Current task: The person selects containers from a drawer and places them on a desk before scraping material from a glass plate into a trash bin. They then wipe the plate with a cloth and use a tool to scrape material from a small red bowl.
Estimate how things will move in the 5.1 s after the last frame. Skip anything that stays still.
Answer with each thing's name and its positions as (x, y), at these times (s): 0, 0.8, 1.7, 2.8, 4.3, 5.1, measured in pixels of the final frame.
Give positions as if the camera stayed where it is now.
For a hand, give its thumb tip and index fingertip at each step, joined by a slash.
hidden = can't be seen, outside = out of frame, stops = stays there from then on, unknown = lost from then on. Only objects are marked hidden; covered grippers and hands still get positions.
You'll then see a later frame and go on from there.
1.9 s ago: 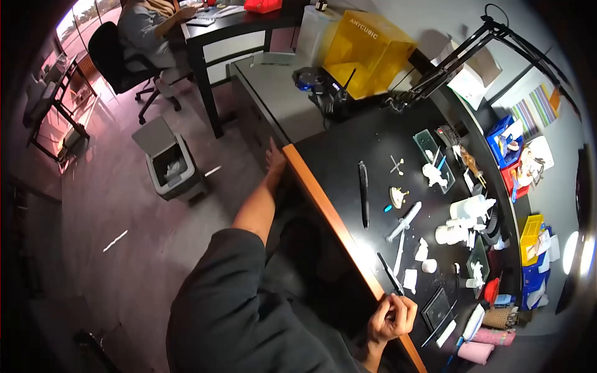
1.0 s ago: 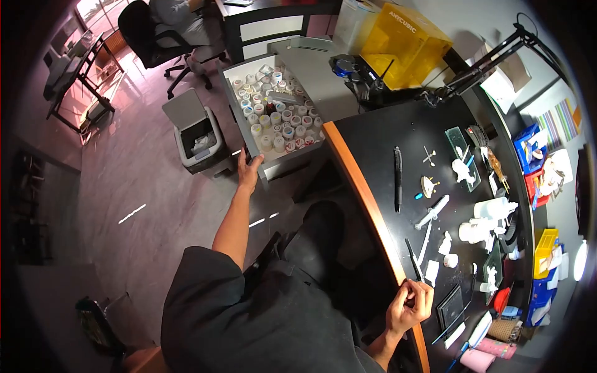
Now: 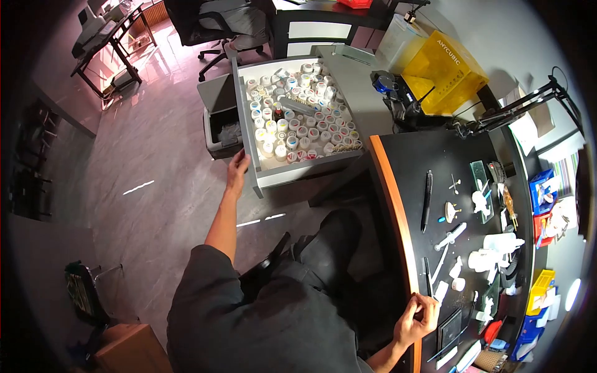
left hand: (250, 157)/(246, 148) (225, 81)/(215, 66) (230, 157)/(227, 138) (256, 157)/(240, 135) (285, 147)/(280, 141) (267, 123)/(267, 117)
right hand: (418, 298)/(418, 296) (418, 260)/(415, 261) (410, 247)/(409, 257) (408, 266)/(409, 263) stops

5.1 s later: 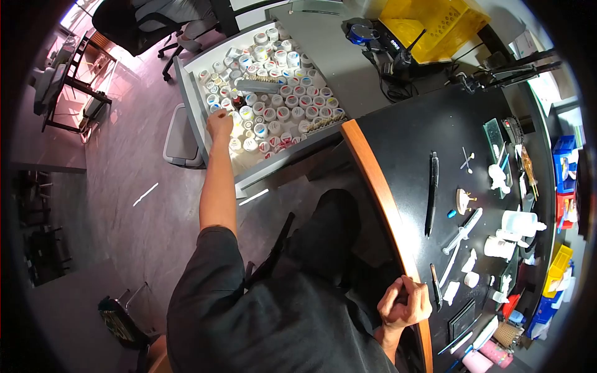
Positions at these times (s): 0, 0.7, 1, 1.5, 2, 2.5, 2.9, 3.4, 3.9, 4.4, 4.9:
white jar with yellow-marked lid: hidden hidden hidden hidden (224, 118) (416, 186) (418, 193) stops
white lidded jar: hidden hidden hidden hidden hidden hidden hidden hidden (269, 31) (432, 167) (415, 155)
left hand: (227, 116)/(226, 109) (198, 96)/(212, 93) (203, 96)/(213, 93) (226, 127)/(224, 118) (228, 121)/(223, 112) (419, 209)/(432, 181) (328, 107)/(329, 102) (263, 58)/(259, 43) (271, 31)/(270, 16) (424, 181)/(459, 157) (408, 119)/(416, 108)
right hand: (406, 280)/(406, 278) (405, 280)/(407, 276) (405, 280)/(407, 277) (405, 283)/(408, 282) (404, 282)/(405, 282) (403, 283)/(405, 282) (396, 273)/(399, 270) (389, 230)/(391, 250) (393, 244)/(398, 258) (380, 291)/(387, 297) (421, 364)/(419, 365)

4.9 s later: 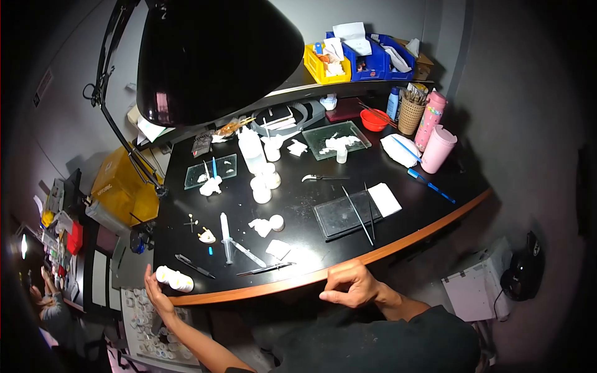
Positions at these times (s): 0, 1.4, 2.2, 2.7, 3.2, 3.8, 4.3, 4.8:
left hand: (146, 277)/(149, 263) (148, 303)/(142, 288) (146, 313)/(136, 314) (153, 293)/(139, 288) (141, 293)/(132, 293) (136, 304)/(126, 302) (143, 307)/(134, 303) (153, 306)/(144, 303)
right hand: (323, 296)/(331, 295) (288, 289)/(295, 290) (220, 302)/(221, 300) (207, 303)/(209, 304) (188, 298)/(205, 302) (230, 317)/(236, 305) (219, 306)/(234, 304) (214, 300)/(220, 308)

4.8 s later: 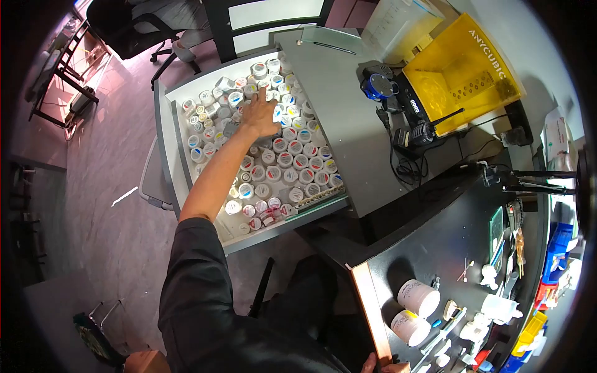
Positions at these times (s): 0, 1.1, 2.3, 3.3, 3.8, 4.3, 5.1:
left hand: (277, 125)/(273, 105) (247, 66)/(246, 61) (255, 70)/(250, 58) (305, 113)/(300, 98) (303, 117)/(301, 92) (304, 95)/(296, 85) (274, 118)/(272, 102)

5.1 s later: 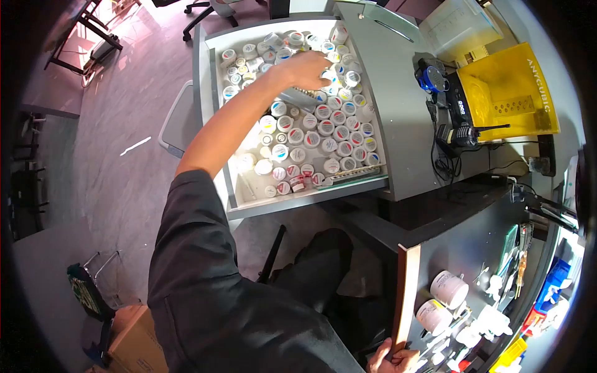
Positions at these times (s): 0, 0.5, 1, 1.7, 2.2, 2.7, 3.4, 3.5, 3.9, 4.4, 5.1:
grey dental shade guide: (299, 99) (299, 99) (299, 99) (299, 99) (299, 99) (299, 99) (296, 95) (295, 94) (315, 100) (352, 158) (351, 161)
left hand: (328, 83)/(327, 67) (232, 111)/(242, 104) (237, 122)/(246, 114) (257, 134)/(267, 118) (262, 135)/(267, 118) (264, 134)/(270, 115) (282, 98)/(272, 78) (279, 98)/(270, 80) (289, 98)/(277, 87) (329, 160)/(312, 155) (295, 115)/(302, 103)
right hand: (388, 339)/(394, 358) (391, 339)/(393, 360) (389, 340)/(421, 351) (392, 339)/(393, 363) unknown

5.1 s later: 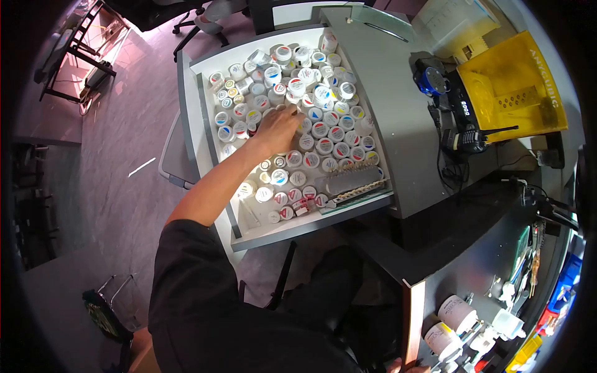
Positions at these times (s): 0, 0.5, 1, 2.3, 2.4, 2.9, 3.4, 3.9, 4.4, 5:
grey drawer full of small jars: (284, 138) (284, 138) (284, 138) (320, 160) (333, 162) (378, 174) hidden hidden hidden hidden
white jar with yellow label: hidden hidden hidden (311, 283) (318, 278) (330, 283) outside outside (490, 348) (502, 329)

